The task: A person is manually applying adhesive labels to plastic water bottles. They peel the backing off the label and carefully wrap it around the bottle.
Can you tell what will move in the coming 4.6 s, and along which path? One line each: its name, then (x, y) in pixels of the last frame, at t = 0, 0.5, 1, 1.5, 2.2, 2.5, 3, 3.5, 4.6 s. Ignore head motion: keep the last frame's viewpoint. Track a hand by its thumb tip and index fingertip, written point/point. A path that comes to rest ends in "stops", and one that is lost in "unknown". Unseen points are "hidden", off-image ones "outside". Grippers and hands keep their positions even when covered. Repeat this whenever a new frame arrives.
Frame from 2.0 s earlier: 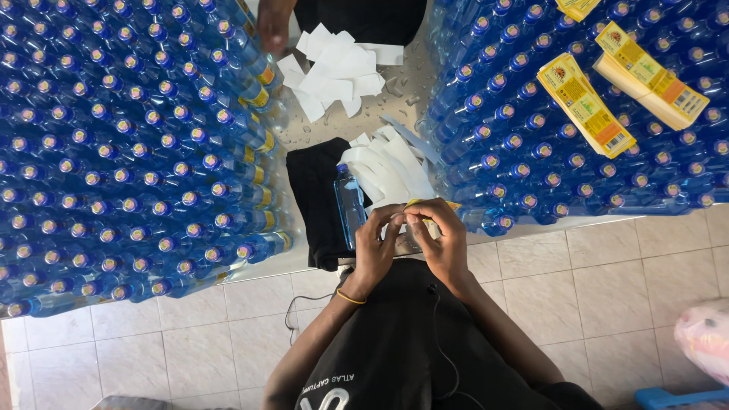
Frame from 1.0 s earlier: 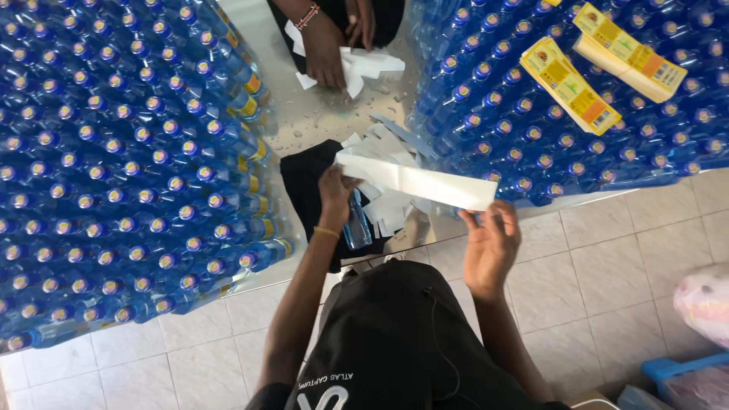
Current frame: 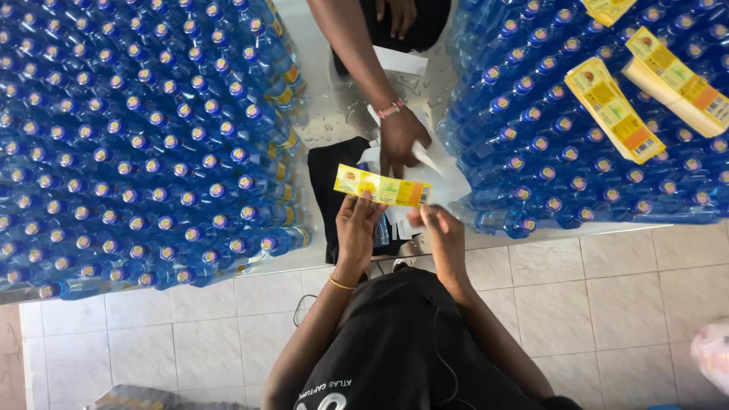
blue plastic water bottle: (377, 214) (377, 214) (377, 214) (377, 214) (373, 203) (362, 201) (357, 222) (347, 218) (382, 204)
yellow adhesive label: (382, 187) (372, 226) (375, 231) (377, 230) (379, 228) (382, 226) (379, 251) (372, 244) (378, 246)
left hand: (366, 201)/(370, 199) (360, 233)/(359, 235) (363, 239)/(359, 241) (365, 238)/(360, 242) (371, 233)/(365, 236) (358, 240)/(352, 233) (342, 210)/(352, 177) (351, 206)/(340, 194) (370, 243)/(359, 207)
right hand: (425, 215)/(413, 221) (391, 231)/(397, 232) (388, 233)/(397, 233) (389, 232)/(399, 231) (371, 246)/(403, 227) (380, 247)/(397, 230) (411, 237)/(394, 228) (362, 256)/(380, 218) (400, 224)/(385, 201)

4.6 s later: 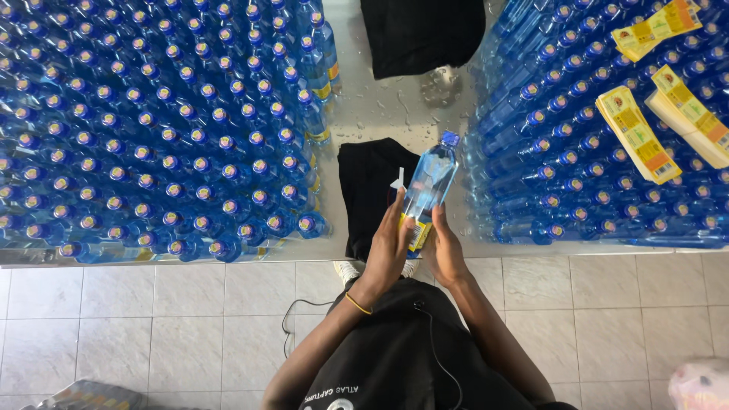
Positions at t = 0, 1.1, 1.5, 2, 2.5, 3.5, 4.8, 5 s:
blue plastic water bottle: (428, 191) (357, 126) (326, 94) hidden hidden hidden hidden hidden
yellow adhesive label: (417, 233) (340, 145) (318, 121) hidden hidden hidden hidden hidden
black cloth with white logo: (376, 194) (376, 194) (376, 194) (376, 194) (376, 194) (409, 204) (450, 202) (454, 205)
left hand: (413, 228)/(403, 194) (364, 266)/(354, 239) (318, 281)/(325, 273) (305, 290)/(307, 278) (392, 262)/(396, 263) (429, 173)/(427, 167) (460, 215)/(439, 179) (466, 215)/(448, 178)
right hand: (441, 214)/(424, 193) (343, 142)/(361, 115) (318, 111)/(328, 81) (376, 172)/(379, 159) (549, 240)/(546, 229) (401, 236)/(401, 231) (508, 268)/(545, 260) (506, 250)/(550, 243)

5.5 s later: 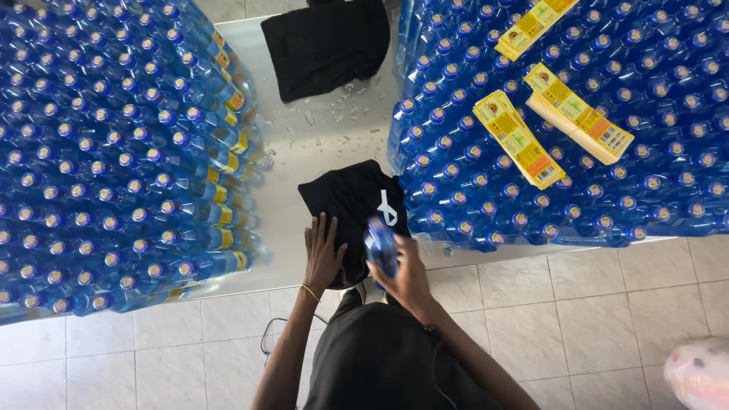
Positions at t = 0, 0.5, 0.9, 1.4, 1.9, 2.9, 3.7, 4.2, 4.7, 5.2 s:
blue plastic water bottle: (382, 247) (352, 225) (357, 225) (348, 218) stops
yellow adhesive label: hidden hidden (507, 127) (512, 128) (380, 222) (314, 252) (365, 252) (399, 232) (372, 251) (349, 278)
left hand: (352, 248)/(337, 218) (342, 260)/(327, 229) (369, 239)/(352, 208) (385, 233)/(380, 210) (360, 220)/(367, 221) (313, 252)/(317, 245) (357, 256)/(358, 236) (387, 256)/(377, 246) (369, 257)/(370, 254) (339, 260)/(342, 255)
right hand: (368, 269)/(395, 240) (364, 232)/(379, 214) (503, 162)/(516, 151) (523, 164)/(522, 161) (402, 246)/(413, 220) (315, 265)/(320, 250) (392, 226)/(396, 212) (389, 264)/(388, 238) (370, 270)/(369, 245) (351, 251)/(343, 248)

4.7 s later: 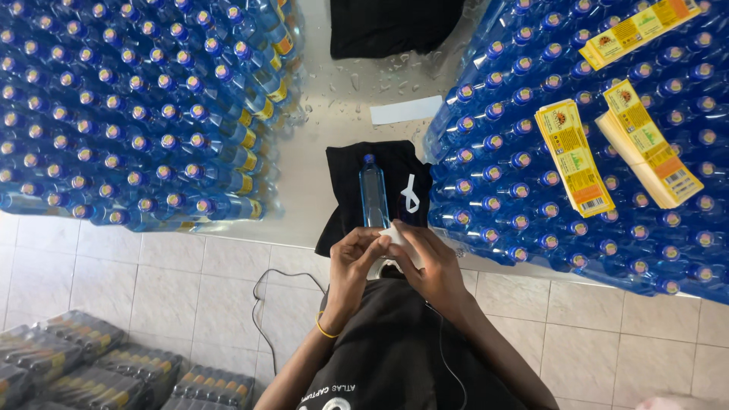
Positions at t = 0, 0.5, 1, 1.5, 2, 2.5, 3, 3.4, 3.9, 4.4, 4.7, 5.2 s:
yellow adhesive label: (394, 237) (364, 257) (346, 250) (337, 221) (357, 219) (362, 228) (367, 256) (395, 226) (468, 282) (406, 229) (361, 200) (369, 217)
white label backing strip: hidden hidden hidden hidden hidden hidden (362, 221) (351, 209) (404, 180) (395, 206) stops
left hand: (390, 242)/(391, 238) (359, 237)/(363, 232) (333, 231)/(338, 226) (325, 208)/(331, 202) (332, 222)/(328, 215) (363, 233)/(369, 223) (347, 212)/(358, 212) (333, 202)/(343, 202) (402, 157)/(408, 156) (388, 262)/(386, 231) (358, 214)/(358, 203) (368, 216)/(377, 200)
right hand: (387, 254)/(392, 230) (372, 231)/(365, 226) (372, 228)/(369, 228) (412, 245)/(406, 234) (395, 222)/(389, 219) (373, 230)/(365, 226) (382, 234)/(378, 229) (423, 241)/(417, 239) (493, 306)/(496, 295) (434, 238)/(429, 234) (376, 217)/(367, 194) (380, 223)/(386, 223)

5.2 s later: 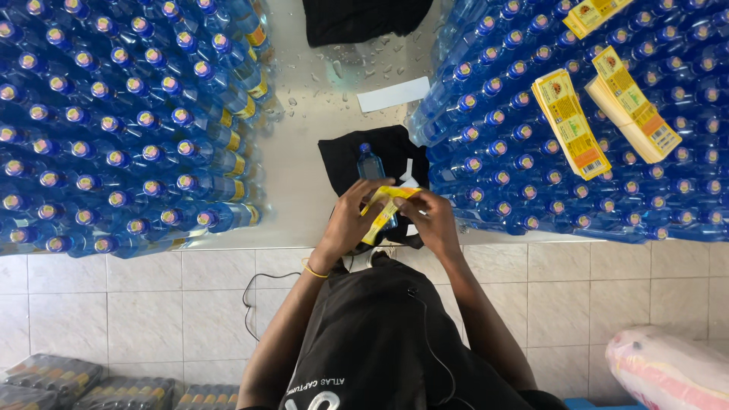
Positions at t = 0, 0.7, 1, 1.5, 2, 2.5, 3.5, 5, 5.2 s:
blue plastic water bottle: (374, 180) (374, 180) (374, 180) (374, 180) (374, 180) (374, 180) (374, 180) (324, 182) (328, 185)
yellow adhesive label: (387, 205) (377, 206) (379, 209) (384, 210) (384, 211) (383, 213) (380, 213) (346, 211) (347, 215)
left hand: (387, 204)/(395, 186) (372, 220)/(373, 223) (370, 217)/(373, 225) (377, 218)/(375, 230) (376, 221)/(372, 229) (375, 222)/(375, 230) (374, 222)/(370, 225) (314, 160)/(305, 140) (318, 160)/(312, 142)
right hand: (397, 210)/(401, 208) (393, 213)/(393, 211) (399, 215)/(405, 212) (405, 209)/(411, 209) (405, 210)/(412, 209) (404, 211)/(412, 210) (394, 214)/(406, 209) (345, 238)/(369, 202) (338, 237)/(361, 194)

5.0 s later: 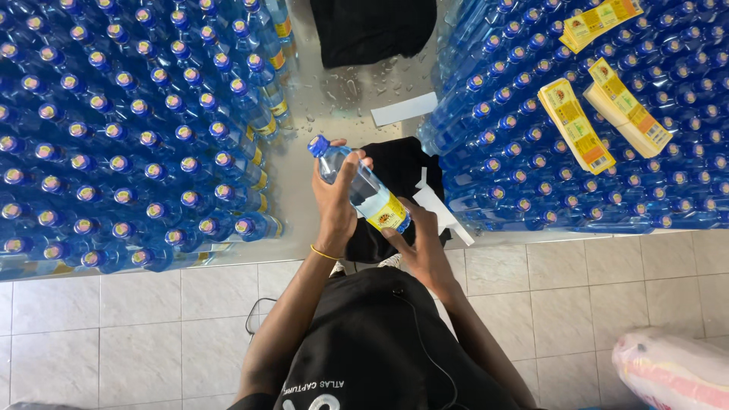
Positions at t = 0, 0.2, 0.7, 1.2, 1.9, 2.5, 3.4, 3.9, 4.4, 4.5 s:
blue plastic water bottle: (360, 187) (365, 189) (372, 186) (397, 180) (389, 165) hidden hidden hidden hidden hidden
yellow adhesive label: (385, 212) (387, 215) (381, 222) (398, 223) (368, 194) hidden hidden hidden hidden hidden
blue plastic water bottle: hidden hidden hidden hidden hidden hidden (470, 201) (415, 188) (395, 210) (395, 210)
yellow adhesive label: hidden hidden hidden hidden hidden hidden (570, 124) (597, 126) (451, 197) (445, 199)
left hand: (359, 163)/(344, 147) (363, 162)/(351, 149) (369, 158)/(364, 146) (399, 220)/(385, 180) (375, 245)/(346, 209) (300, 266)/(299, 294) (476, 223)/(479, 197) (412, 194)/(378, 175) (413, 186)/(387, 175) (409, 190)/(381, 175)
right hand: (385, 238)/(402, 204) (379, 237)/(395, 197) (380, 242)/(377, 201) (413, 207)/(394, 201) (378, 193)/(383, 168) (252, 152)/(265, 112) (560, 155)/(564, 149) (627, 158)/(631, 150) (470, 216)/(467, 207) (464, 217)/(462, 207)

